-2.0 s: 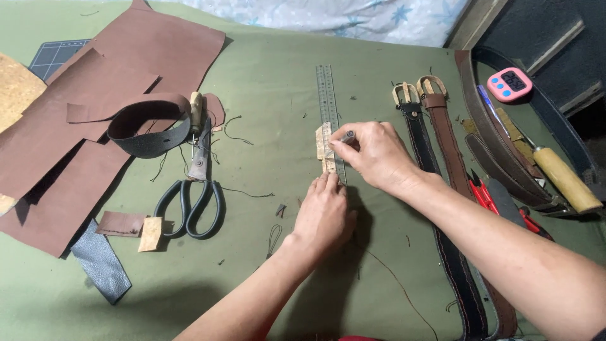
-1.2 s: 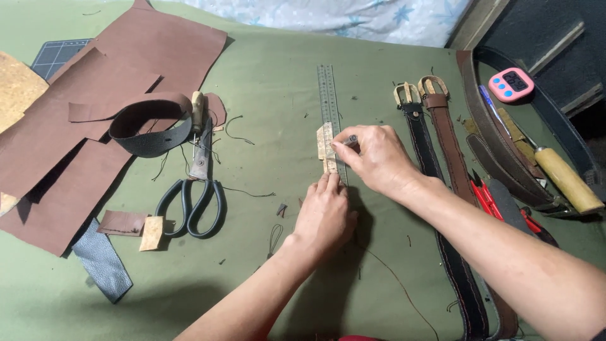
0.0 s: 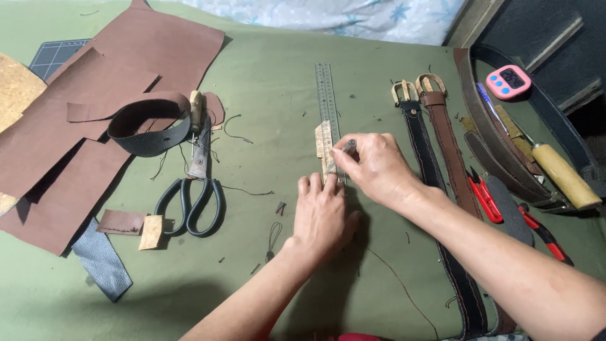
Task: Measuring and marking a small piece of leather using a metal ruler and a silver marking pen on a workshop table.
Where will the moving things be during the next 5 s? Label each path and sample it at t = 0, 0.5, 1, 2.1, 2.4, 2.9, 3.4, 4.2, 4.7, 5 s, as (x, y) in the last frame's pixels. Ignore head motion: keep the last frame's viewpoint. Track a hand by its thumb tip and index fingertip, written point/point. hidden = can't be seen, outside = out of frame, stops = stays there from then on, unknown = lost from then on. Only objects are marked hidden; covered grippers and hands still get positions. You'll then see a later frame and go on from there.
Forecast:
silver marking pen: (345, 151) (343, 157) (352, 152) (355, 159) (355, 160) (351, 159) (356, 161) (346, 153) (343, 161) (346, 166)
left hand: (358, 219)/(339, 190) (357, 218)/(338, 191) (357, 219)/(338, 191) (353, 225)/(338, 193) (351, 225)/(341, 198) (355, 217)/(346, 193) (369, 222)/(347, 197) (376, 230)/(343, 196) stops
right hand: (338, 153)/(333, 159) (341, 155)/(335, 161) (344, 153)/(332, 155) (349, 182)/(339, 174) (352, 182)/(345, 179) (347, 186)/(340, 179) (351, 185)/(341, 177) (344, 152)/(337, 156) (338, 162)/(335, 168) (342, 165)/(338, 175)

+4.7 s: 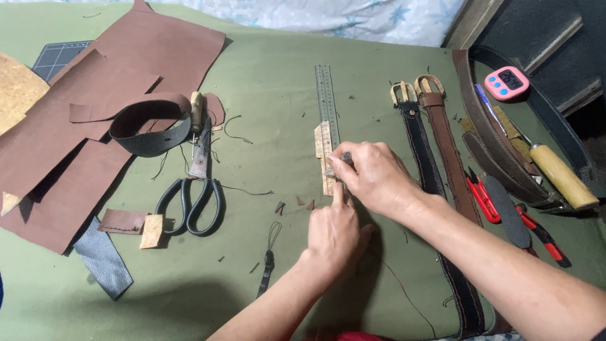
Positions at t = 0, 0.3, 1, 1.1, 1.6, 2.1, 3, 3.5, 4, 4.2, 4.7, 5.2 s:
silver marking pen: (341, 161) (344, 166) (344, 161) (343, 156) (344, 163) (344, 165) (341, 168) (339, 153) (338, 157) (337, 145) (333, 126) (334, 112)
right hand: (335, 162)/(333, 169) (340, 165)/(336, 175) (339, 159)/(336, 170) (339, 153)/(336, 163) (341, 160)/(337, 171) (340, 161)/(337, 174) (335, 154)/(339, 173) (334, 137)/(337, 158) (334, 139)/(338, 161) (332, 128)/(337, 151) (326, 113)/(334, 133) (327, 108)/(328, 120)

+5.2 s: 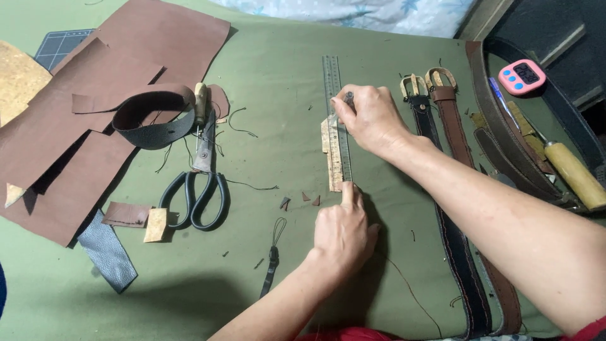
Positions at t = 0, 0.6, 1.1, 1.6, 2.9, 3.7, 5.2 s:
silver marking pen: (343, 106) (345, 108) (346, 105) (388, 121) (342, 111) (341, 114) (347, 133)
left hand: (378, 231)/(352, 192) (377, 227)/(349, 186) (382, 238)/(350, 185) (377, 238)/(349, 185) (374, 232)/(350, 182) stops
right hand: (336, 101)/(336, 114) (339, 102)/(337, 112) (341, 98)/(338, 107) (381, 122)/(368, 111) (337, 105)/(332, 114) (334, 107)/(331, 124) (340, 123)/(340, 151)

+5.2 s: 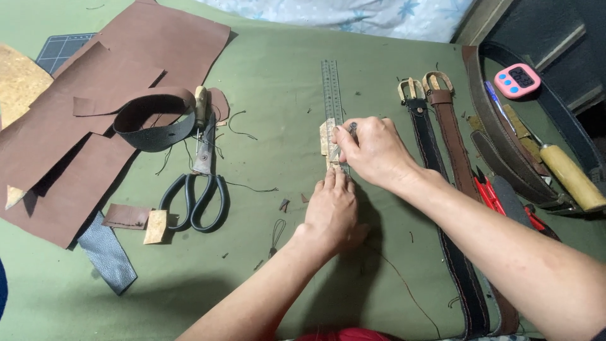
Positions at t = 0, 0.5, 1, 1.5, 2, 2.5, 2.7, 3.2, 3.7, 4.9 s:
silver marking pen: (346, 135) (342, 112) (340, 109) (341, 109) (341, 109) (340, 110) (343, 113) (341, 108) (345, 125) (360, 134)
right hand: (339, 125)/(339, 153) (339, 105)/(333, 114) (336, 102)/(330, 112) (337, 103)/(331, 115) (338, 103)/(333, 120) (337, 102)/(332, 118) (337, 105)/(333, 123) (338, 102)/(333, 117) (340, 115)/(334, 132) (362, 120)/(353, 138)

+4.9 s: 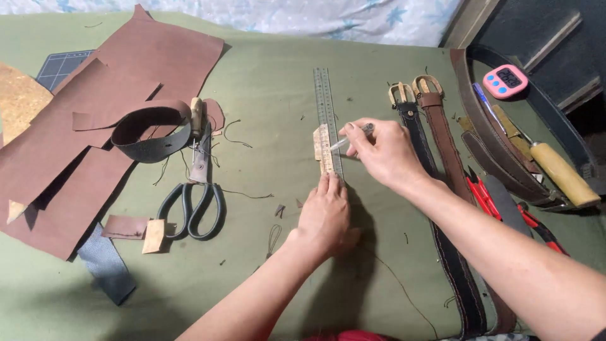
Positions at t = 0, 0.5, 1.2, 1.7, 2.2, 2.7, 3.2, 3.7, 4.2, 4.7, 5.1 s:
silver marking pen: (349, 138) (338, 126) (334, 126) (338, 139) (375, 138) (390, 128) (386, 147) (390, 149) stops
left hand: (360, 236)/(341, 183) (362, 237)/(341, 185) (362, 232)/(341, 186) (362, 233)/(341, 185) (361, 236)/(340, 186) (359, 235)/(340, 185) (359, 234)/(340, 184) (358, 233)/(339, 184) (360, 238)/(339, 185) (322, 228)/(314, 219) (352, 230)/(336, 193)
right hand: (350, 125)/(343, 143) (338, 124)/(331, 122) (335, 126)/(328, 124) (337, 137)/(331, 141) (374, 140)/(359, 128) (377, 180)/(386, 152) (388, 184)/(389, 165) (376, 170)/(360, 156) (356, 175)/(336, 175) stops

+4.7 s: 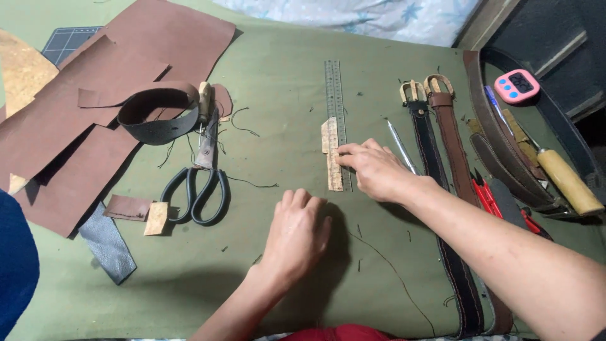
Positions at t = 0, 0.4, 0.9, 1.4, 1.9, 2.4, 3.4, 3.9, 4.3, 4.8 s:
silver marking pen: (401, 147) (401, 147) (401, 147) (402, 128) (393, 110) (349, 108) (337, 111) (336, 114) (336, 127) (339, 146)
left hand: (326, 220)/(320, 211) (356, 224)/(342, 186) (371, 220)/(348, 180) (368, 221)/(345, 185) (368, 225)/(344, 185) (364, 220)/(345, 183) (365, 213)/(345, 183) (364, 219)/(345, 185) (364, 225)/(345, 185) (364, 227)/(346, 184)
right hand: (368, 170)/(338, 163) (367, 169)/(339, 166) (363, 172)/(338, 167) (401, 148)/(397, 143) (394, 135)/(387, 134) (353, 117)/(349, 121) (347, 115)/(347, 132) (340, 120)/(347, 133) (336, 131)/(346, 138) (339, 144)/(349, 152)

